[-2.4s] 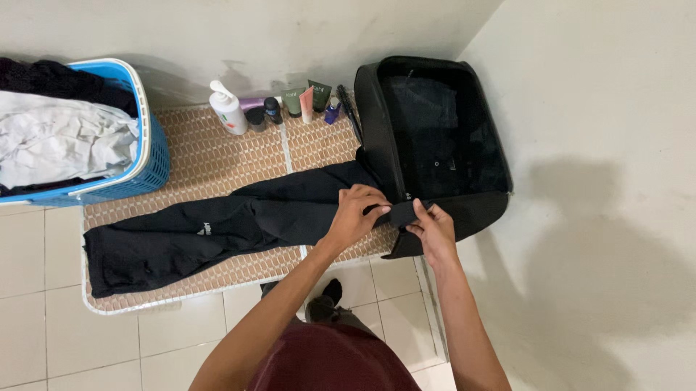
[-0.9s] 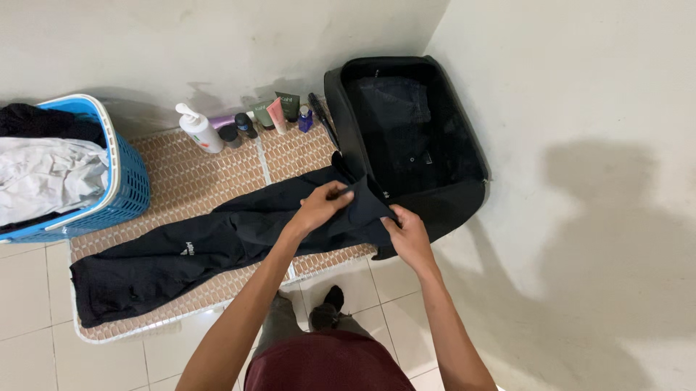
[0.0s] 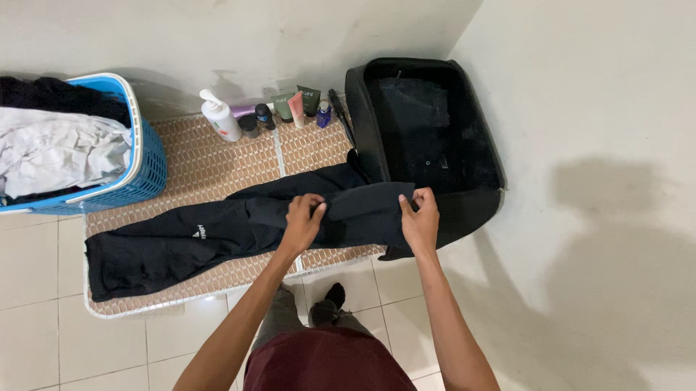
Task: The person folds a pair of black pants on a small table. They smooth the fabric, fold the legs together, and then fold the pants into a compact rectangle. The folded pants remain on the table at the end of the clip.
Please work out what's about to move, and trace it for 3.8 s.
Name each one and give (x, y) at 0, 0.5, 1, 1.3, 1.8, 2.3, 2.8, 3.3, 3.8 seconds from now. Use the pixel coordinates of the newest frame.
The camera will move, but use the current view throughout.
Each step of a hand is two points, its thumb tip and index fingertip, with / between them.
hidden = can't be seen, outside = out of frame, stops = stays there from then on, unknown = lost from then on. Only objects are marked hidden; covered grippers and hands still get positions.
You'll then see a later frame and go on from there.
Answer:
black pants with white logo: (248, 226) (245, 224) (247, 223) (245, 214) (240, 208) (245, 210) (243, 218) (238, 213) (234, 213)
left hand: (325, 204)/(323, 198) (295, 219)/(300, 205) (298, 225)/(304, 220) (285, 187)/(289, 188) (316, 168)/(318, 167) (380, 178)/(379, 175) (320, 192)/(316, 193) (307, 172)/(305, 174) (314, 170)/(312, 171)
right hand: (400, 194)/(409, 196) (401, 184)/(402, 182) (400, 181)/(405, 169) (404, 182)/(412, 172) (392, 180)/(404, 167) (380, 186)/(391, 167) (354, 227)/(356, 218) (345, 203)/(356, 191) (352, 188)/(362, 184)

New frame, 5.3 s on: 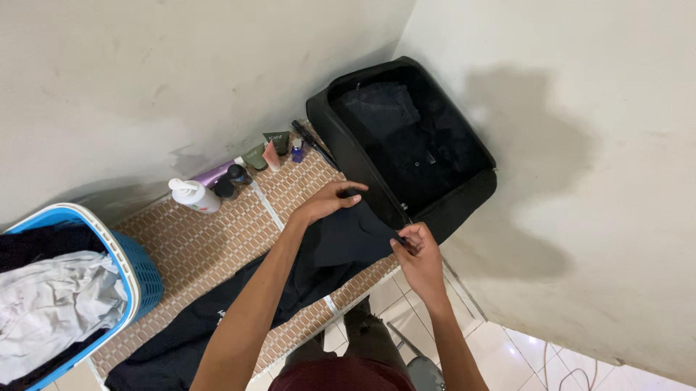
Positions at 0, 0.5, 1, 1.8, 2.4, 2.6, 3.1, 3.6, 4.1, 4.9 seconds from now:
black pants with white logo: (266, 295) (270, 295) (272, 301) (274, 292) (272, 288) (279, 278) (283, 276) (287, 276) (290, 273) (293, 276)
left hand: (362, 198)/(367, 189) (365, 195)/(372, 215) (358, 215)/(365, 190) (380, 210)/(370, 204) (316, 212)/(317, 202) (301, 243)/(306, 233) (287, 248)/(287, 249) (308, 255)/(302, 254) (350, 258)/(352, 253) (379, 243)/(372, 223)
right hand: (391, 241)/(400, 238) (404, 255)/(407, 244) (417, 250)/(412, 246) (398, 248)/(416, 225) (385, 199)/(390, 186) (391, 189)/(394, 183) (401, 175)/(403, 172) (400, 166)/(404, 167) (401, 157)/(408, 168) (414, 187)/(423, 169)

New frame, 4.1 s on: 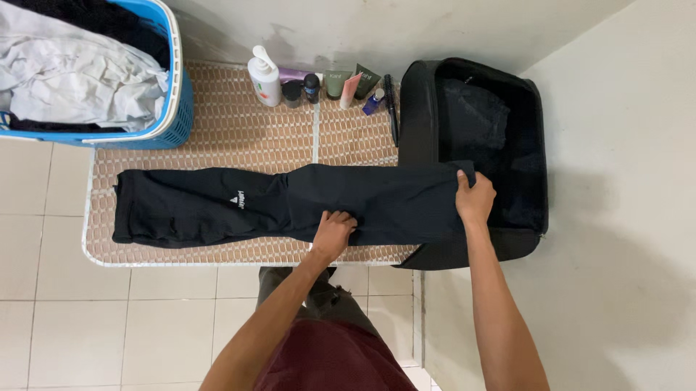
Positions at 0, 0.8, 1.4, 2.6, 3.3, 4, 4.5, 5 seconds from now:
left hand: (351, 229)/(355, 225) (390, 231)/(396, 210) (409, 207)/(403, 178) (404, 203)/(414, 195) (423, 195)/(423, 187) (423, 190)/(420, 188) (403, 183)/(403, 178) (256, 199)/(259, 190)
right hand: (460, 172)/(459, 185) (454, 206)/(471, 195) (445, 222)/(454, 220) (419, 248)/(428, 235) (409, 244)/(416, 242) (409, 240)/(447, 221) (426, 230)/(437, 229) (404, 215)/(413, 211)

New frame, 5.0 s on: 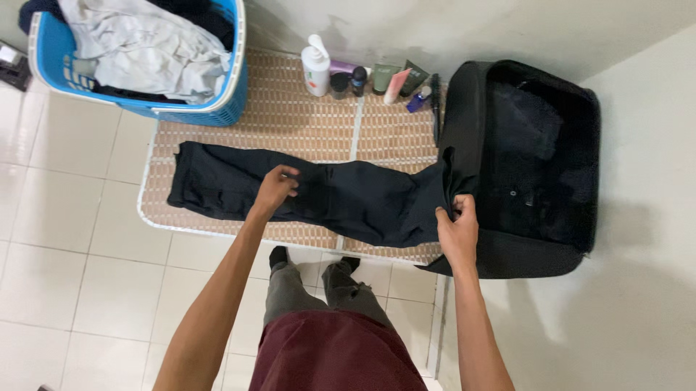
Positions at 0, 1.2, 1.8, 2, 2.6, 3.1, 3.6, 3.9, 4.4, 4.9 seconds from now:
black pants with white logo: (321, 195) (262, 179) (270, 177) (267, 177) (270, 180) (267, 177) (268, 175) (266, 177) (267, 176) (272, 179)
left hand: (292, 183)/(295, 174) (171, 216)/(173, 196) (275, 189)/(270, 163) (290, 189)/(287, 164) (283, 188)/(275, 164) (238, 204)/(243, 191) (239, 196)/(232, 179) (228, 186)/(223, 182) (242, 201)/(237, 202) (243, 201)/(241, 191)
right hand: (440, 209)/(450, 205) (397, 161)/(401, 143) (421, 167)/(427, 148) (414, 169)/(422, 145) (367, 181)/(376, 161) (346, 191)/(344, 183) (329, 176)/(331, 175) (328, 174)/(331, 176) (308, 194)/(312, 180) (313, 189)/(314, 189)

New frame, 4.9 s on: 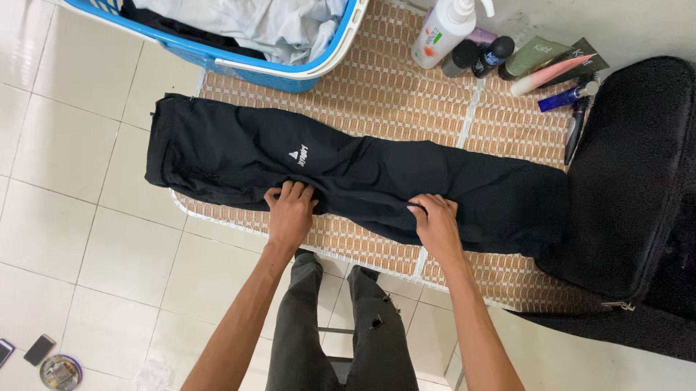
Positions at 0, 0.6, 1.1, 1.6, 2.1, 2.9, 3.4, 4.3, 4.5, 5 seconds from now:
left hand: (313, 200)/(312, 188) (293, 232)/(296, 225) (327, 216)/(333, 203) (325, 229)/(325, 213) (378, 186)/(377, 150) (345, 152)/(346, 138) (357, 155)/(363, 125) (459, 222)/(468, 199) (447, 228)/(457, 200) (440, 225)/(445, 195)
right hand: (411, 205)/(410, 205) (407, 226)/(410, 222) (409, 224)/(407, 224) (418, 229)/(413, 220) (469, 215)/(490, 196) (454, 218)/(480, 200) (482, 215)/(516, 208) (509, 229)/(518, 223) (508, 230)/(519, 224) (497, 227)/(512, 223)

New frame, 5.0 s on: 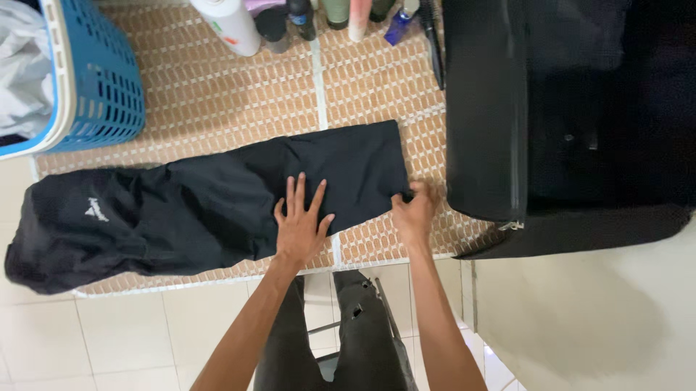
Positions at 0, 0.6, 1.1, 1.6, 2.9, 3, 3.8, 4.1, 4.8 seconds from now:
black pants with white logo: (209, 213) (211, 212) (248, 204) (238, 202) (186, 214) (191, 211) (202, 208) stops
left hand: (331, 216)/(324, 184) (316, 200)/(310, 173) (350, 184)/(318, 147) (287, 199)/(291, 177) (255, 195)/(252, 175) (301, 187)/(302, 170) (346, 169)/(348, 147) (357, 176)/(352, 164) (325, 172)/(310, 154)
right hand: (398, 194)/(412, 184) (429, 185)/(430, 155) (512, 175)/(502, 134) (434, 184)/(442, 148) (310, 226)/(311, 202) (355, 213)/(369, 189) (366, 219)/(373, 203) (361, 230)/(364, 213) (368, 223)/(383, 204)

